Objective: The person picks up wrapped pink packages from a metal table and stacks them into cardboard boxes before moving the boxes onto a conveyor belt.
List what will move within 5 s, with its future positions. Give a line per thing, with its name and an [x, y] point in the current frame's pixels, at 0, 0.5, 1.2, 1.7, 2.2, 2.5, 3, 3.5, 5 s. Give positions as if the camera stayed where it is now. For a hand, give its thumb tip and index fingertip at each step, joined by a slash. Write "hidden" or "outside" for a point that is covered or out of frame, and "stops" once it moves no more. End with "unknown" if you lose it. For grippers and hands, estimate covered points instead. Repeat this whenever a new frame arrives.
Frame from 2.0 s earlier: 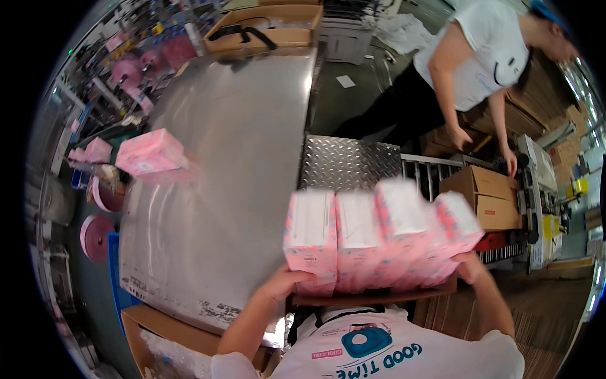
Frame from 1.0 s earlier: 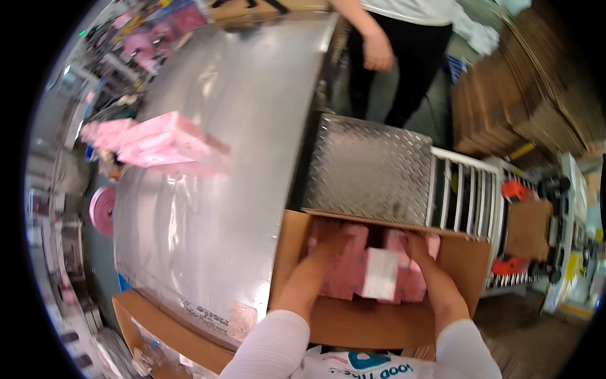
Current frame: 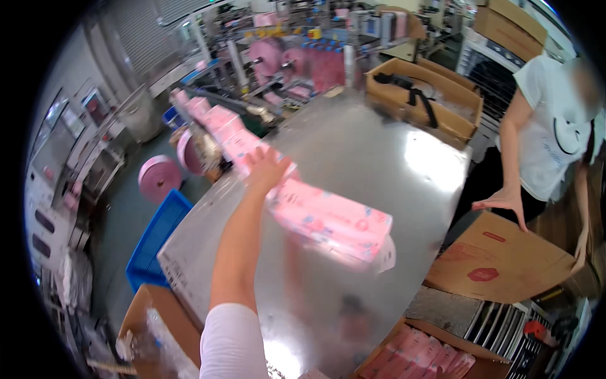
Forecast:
cardboard box: [431, 352] [431, 352] [431, 352] [431, 352] [431, 352] [431, 352] [431, 352] [431, 352] outside
pink tissue pack: [258, 161] [247, 196] [194, 280] [189, 268] [189, 288] [208, 293] [213, 297] [390, 337] [413, 374]
pink tissue pack: [331, 223] [331, 223] [210, 251] [218, 278] [218, 278] [218, 278] [239, 293] [447, 361] outside
pink tissue pack: [225, 128] [225, 128] [246, 200] [191, 264] [191, 264] [191, 264] [245, 300] outside outside
pink tissue pack: [197, 107] [197, 107] [197, 107] [255, 156] [296, 239] [296, 239] [322, 269] [508, 372] outside
pink tissue pack: hidden [171, 113] [171, 113] [171, 113] [243, 157] [273, 153] [356, 264] outside outside
left hand: [284, 165]/[271, 153] [260, 205]/[258, 185] [227, 279]/[204, 252] [218, 270]/[206, 247] [199, 284]/[178, 261] [200, 292]/[205, 287] [206, 290]/[222, 291] [365, 378]/[378, 355] outside
right hand: [431, 355]/[450, 346] [409, 349]/[406, 336] [268, 173]/[287, 144] [277, 167]/[277, 129] [268, 172]/[271, 148] [293, 172]/[303, 140] [362, 248]/[361, 252] outside/[506, 374] outside

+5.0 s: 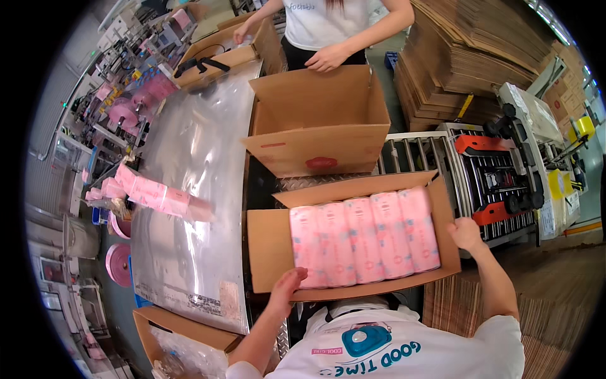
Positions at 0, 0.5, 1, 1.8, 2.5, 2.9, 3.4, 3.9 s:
cardboard box: [355, 237] [381, 245] [380, 240] [485, 163] [516, 178] [516, 178] [516, 178] hidden
left hand: [295, 275]/[302, 270] [349, 278]/[348, 247] [315, 223]/[308, 213] [425, 177]/[405, 165] [374, 236]/[362, 236] [368, 236]/[360, 235] [299, 276]/[295, 275] [346, 232]/[310, 193]
right hand: [450, 226]/[455, 231] [426, 296]/[426, 264] [434, 249]/[438, 251] [474, 184]/[480, 170] [584, 285]/[584, 287] unknown

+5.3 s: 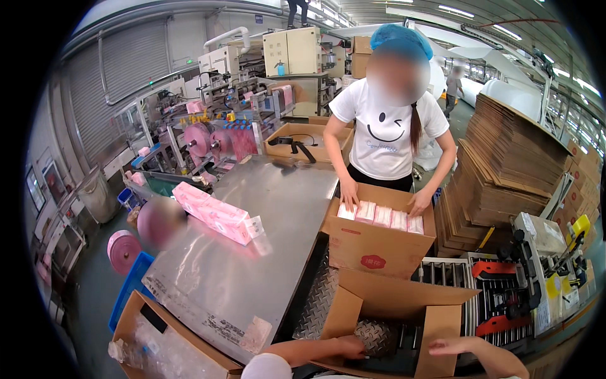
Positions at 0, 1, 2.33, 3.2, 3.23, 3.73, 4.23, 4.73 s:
cardboard box: [393, 327] [361, 313] [409, 303] [360, 302] [360, 302] [363, 304] [366, 306] [356, 307]
left hand: [364, 358]/[357, 355] [309, 292]/[301, 276] [315, 315]/[316, 321] [261, 330]/[252, 326] [261, 331]/[250, 326] [271, 334]/[251, 327] [272, 334]/[252, 326] [276, 338]/[253, 327]
right hand: [427, 356]/[428, 351] [443, 330]/[435, 331] [468, 320]/[467, 320] [418, 313]/[420, 316] [418, 313]/[420, 316] [414, 313]/[417, 316] [409, 319]/[413, 314] [416, 318]/[416, 313]

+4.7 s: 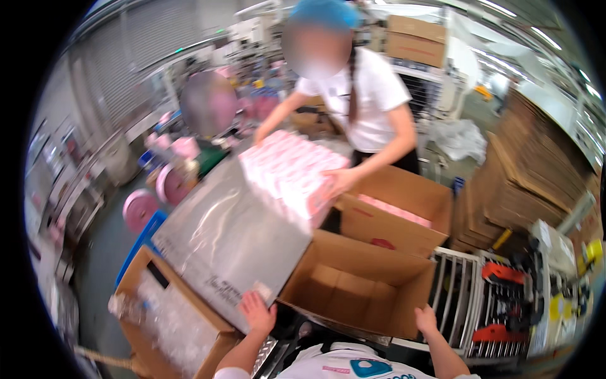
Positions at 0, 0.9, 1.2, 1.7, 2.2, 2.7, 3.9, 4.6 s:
cardboard box: [358, 286] [379, 285] [359, 265] hidden hidden hidden [357, 293] [357, 293]
pink tissue pack: [185, 147] [215, 165] [212, 167] [161, 214] [161, 228] [161, 221] [168, 227] [172, 233]
pink tissue pack: hidden [165, 142] [165, 142] [165, 142] [195, 188] [174, 211] stops
pink tissue pack: hidden hidden hidden [136, 152] [136, 152] [136, 152] [194, 160] [217, 200]
left hand: [274, 307]/[253, 293] [239, 165]/[230, 165] [245, 166]/[240, 166] [203, 239]/[199, 236] [206, 230]/[194, 221] [204, 231]/[192, 223] [206, 240]/[193, 227] [201, 243]/[190, 229]
right hand: [417, 309]/[418, 303] [442, 304]/[453, 295] [384, 252]/[388, 247] [271, 205]/[263, 193] [237, 190]/[236, 169] [212, 194]/[213, 186] [220, 171]/[219, 156] [245, 219]/[249, 198]

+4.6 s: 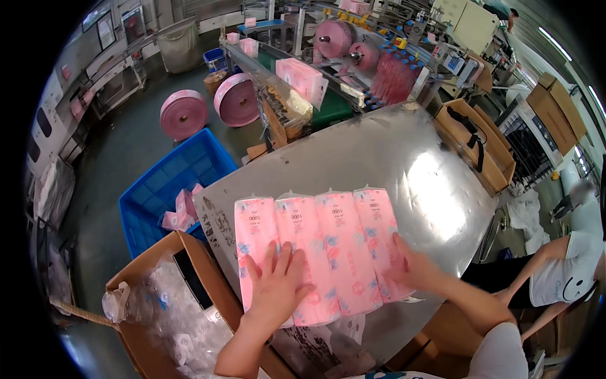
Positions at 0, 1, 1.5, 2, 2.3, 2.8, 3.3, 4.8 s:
pink tissue pack: [261, 261] [269, 256] [393, 278] [411, 340] [416, 335] hidden hidden hidden
pink tissue pack: [307, 261] [322, 257] [452, 305] [422, 352] [424, 347] hidden hidden hidden
pink tissue pack: [347, 252] [363, 253] [484, 322] [433, 363] [434, 358] [399, 358] [415, 356] [415, 356]
pink tissue pack: [384, 244] [396, 246] [504, 329] [429, 371] [433, 366] hidden hidden hidden
pink tissue pack: [301, 81] [433, 246] [522, 337] outside [442, 375] hidden hidden hidden
small clear plastic packet: hidden hidden hidden hidden hidden hidden [186, 338] [201, 351]
left hand: [311, 287]/[293, 252] [269, 248]/[270, 250] [391, 305]/[391, 278] [400, 356]/[402, 335] [406, 358]/[423, 340] [424, 353]/[420, 341] [230, 335]/[216, 334] [212, 359]/[216, 361]
right hand: [392, 270]/[402, 232] [423, 235]/[416, 244] [507, 341]/[503, 328] outside [426, 374]/[445, 364] [420, 361]/[427, 352] [415, 341]/[415, 335] [420, 352]/[420, 340]

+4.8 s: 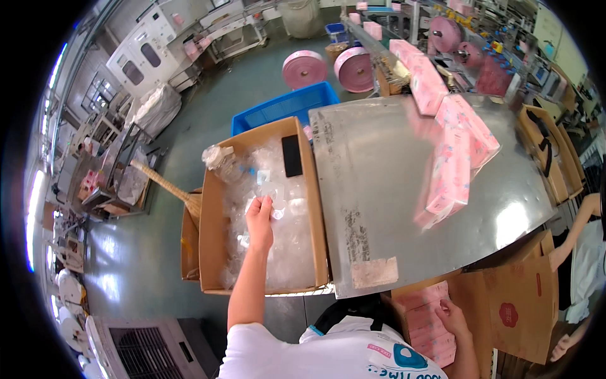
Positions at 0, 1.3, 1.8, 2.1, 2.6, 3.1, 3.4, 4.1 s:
group of three pink tissue packs: [453, 142] [417, 164] [383, 135] [384, 136] [382, 153] [474, 233] [442, 329] [434, 325]
pair of pink tissue packs: hidden [437, 87] [440, 107] [442, 139] [452, 179] [514, 320] outside [436, 372]
left hand: [272, 202]/[275, 206] [400, 207]/[393, 178] [374, 178]/[359, 152] [373, 176]/[362, 150] [352, 140]/[352, 151] [422, 213]/[429, 202] [411, 311]/[417, 307] [442, 317]/[460, 301]
right hand: [438, 310]/[444, 300] [443, 194]/[445, 198] [430, 103]/[450, 92] [443, 155]/[454, 137] [465, 176]/[460, 186] [505, 345]/[511, 332] outside [449, 347]/[464, 353]

